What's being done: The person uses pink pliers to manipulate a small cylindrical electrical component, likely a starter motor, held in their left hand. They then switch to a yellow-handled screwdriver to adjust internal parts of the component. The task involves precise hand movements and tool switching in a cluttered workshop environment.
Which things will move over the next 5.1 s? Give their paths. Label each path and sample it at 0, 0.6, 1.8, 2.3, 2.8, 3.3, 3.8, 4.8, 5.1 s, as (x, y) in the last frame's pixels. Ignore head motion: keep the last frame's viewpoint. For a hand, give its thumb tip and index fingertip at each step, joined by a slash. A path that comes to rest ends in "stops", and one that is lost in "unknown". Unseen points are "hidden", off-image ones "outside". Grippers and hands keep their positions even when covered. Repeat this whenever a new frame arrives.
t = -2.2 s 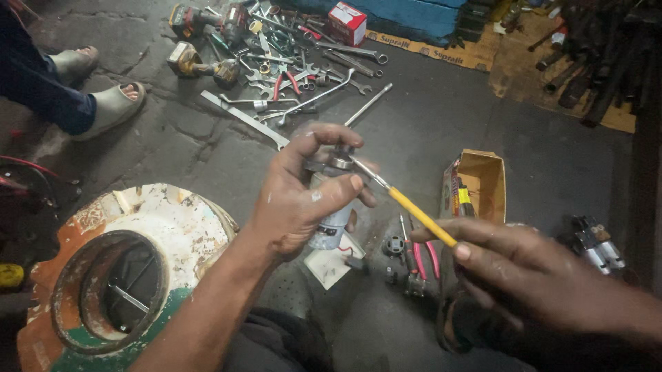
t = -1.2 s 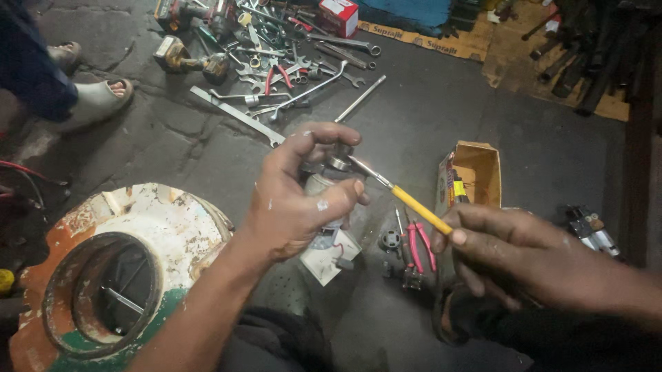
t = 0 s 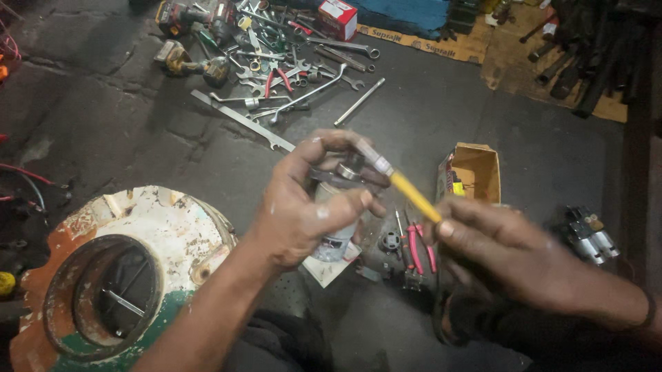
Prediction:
small cylindrical silver motor: (336, 220) (365, 236) (379, 252) (381, 251) (369, 234) (319, 202) (326, 209) (328, 216) (327, 225)
yellow-sleeved screwdriver with green handle: (427, 210) (448, 167) (414, 195) (414, 194) (426, 186) (470, 215) (465, 227) (482, 226) (467, 228)
small black shaft coupling: (355, 161) (397, 209) (410, 233) (414, 230) (399, 206) (338, 159) (350, 167) (353, 178) (343, 174)
small steel ball bearing: (349, 173) (388, 218) (402, 239) (406, 237) (390, 217) (335, 172) (343, 181) (346, 190) (338, 187)
left hand: (373, 192)/(370, 141) (390, 255)/(386, 143) (410, 270)/(411, 157) (412, 270)/(410, 157) (404, 252)/(392, 149) (355, 197)/(348, 145) (363, 210)/(336, 160) (367, 218)/(344, 181) (327, 146)/(350, 175)
right hand: (446, 227)/(436, 239) (423, 231)/(412, 200) (417, 265)/(405, 224) (416, 260)/(400, 220) (432, 241)/(419, 205) (494, 252)/(467, 201) (493, 249)/(462, 218) (510, 243)/(475, 215) (496, 252)/(463, 217)

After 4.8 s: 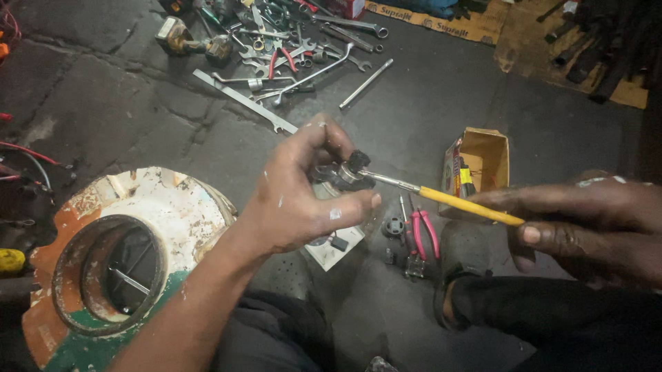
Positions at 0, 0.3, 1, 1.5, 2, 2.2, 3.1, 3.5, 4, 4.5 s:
small cylindrical silver motor: (331, 198) (330, 208) (331, 216) (323, 218) (326, 220) (322, 222) (323, 210) (324, 205) (324, 206) (335, 209)
yellow-sleeved screwdriver with green handle: (488, 213) (473, 215) (484, 218) (463, 234) (470, 232) (454, 240) (444, 230) (440, 223) (438, 224) (428, 222)
small black shaft coupling: (358, 160) (348, 156) (355, 172) (345, 166) (349, 172) (344, 171) (337, 155) hidden hidden hidden
small steel ball bearing: (351, 173) (342, 169) (349, 185) (339, 179) (341, 185) (338, 185) (332, 169) hidden hidden hidden
left hand: (371, 201)/(348, 163) (332, 125)/(354, 157) (347, 133)/(359, 182) (334, 127)/(350, 171) (346, 138)/(356, 178) (341, 136)/(352, 178) (331, 120)/(346, 162) (336, 120)/(351, 160) (327, 116)/(348, 161) (331, 113)/(360, 158)
right hand: (517, 230)/(482, 201) (502, 239)/(470, 203) (516, 247)/(481, 214) (489, 265)/(456, 224) (494, 261)/(457, 228) (485, 278)/(457, 237) (473, 267)/(448, 228) (464, 254)/(442, 221) (458, 252)/(429, 216) (447, 252)/(434, 219)

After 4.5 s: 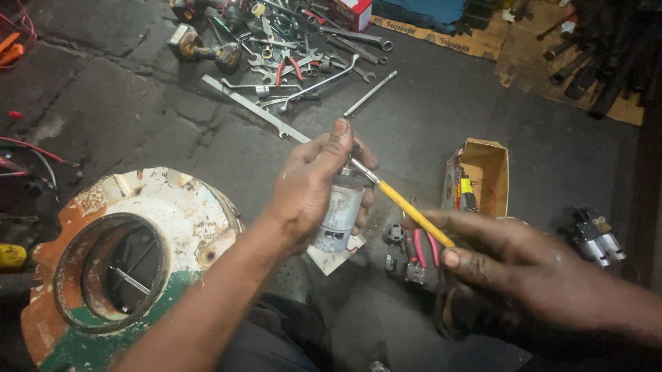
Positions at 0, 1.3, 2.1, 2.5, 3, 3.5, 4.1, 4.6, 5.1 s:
small cylindrical silver motor: (340, 210) (378, 279) (373, 262) (385, 243) (393, 247) (399, 251) (401, 249) (395, 246) (377, 226)
yellow-sleeved screwdriver with green handle: (429, 227) (456, 205) (473, 179) (463, 185) (469, 182) (446, 198) (472, 191) (480, 181) (462, 193)
small black shaft coupling: hidden (432, 239) (445, 213) (447, 217) (449, 225) hidden hidden hidden hidden
small steel ball bearing: hidden hidden (385, 226) (398, 229) (405, 238) (412, 242) (434, 236) (451, 214) (436, 211)
left hand: (340, 117)/(366, 162) (419, 238)/(428, 235) (419, 238)/(417, 238) (434, 241)/(431, 240) (443, 273)/(420, 202) (445, 276)/(425, 170) (444, 277)/(430, 165) (447, 269)/(431, 176) (423, 228)/(425, 208)
right hand: (447, 257)/(435, 225) (439, 260)/(435, 231) (469, 214)/(435, 212) (470, 209)/(441, 229) (465, 233)/(445, 223) (432, 260)/(416, 229) (454, 253)/(438, 227) (476, 215)/(448, 223) (464, 210)/(451, 234)

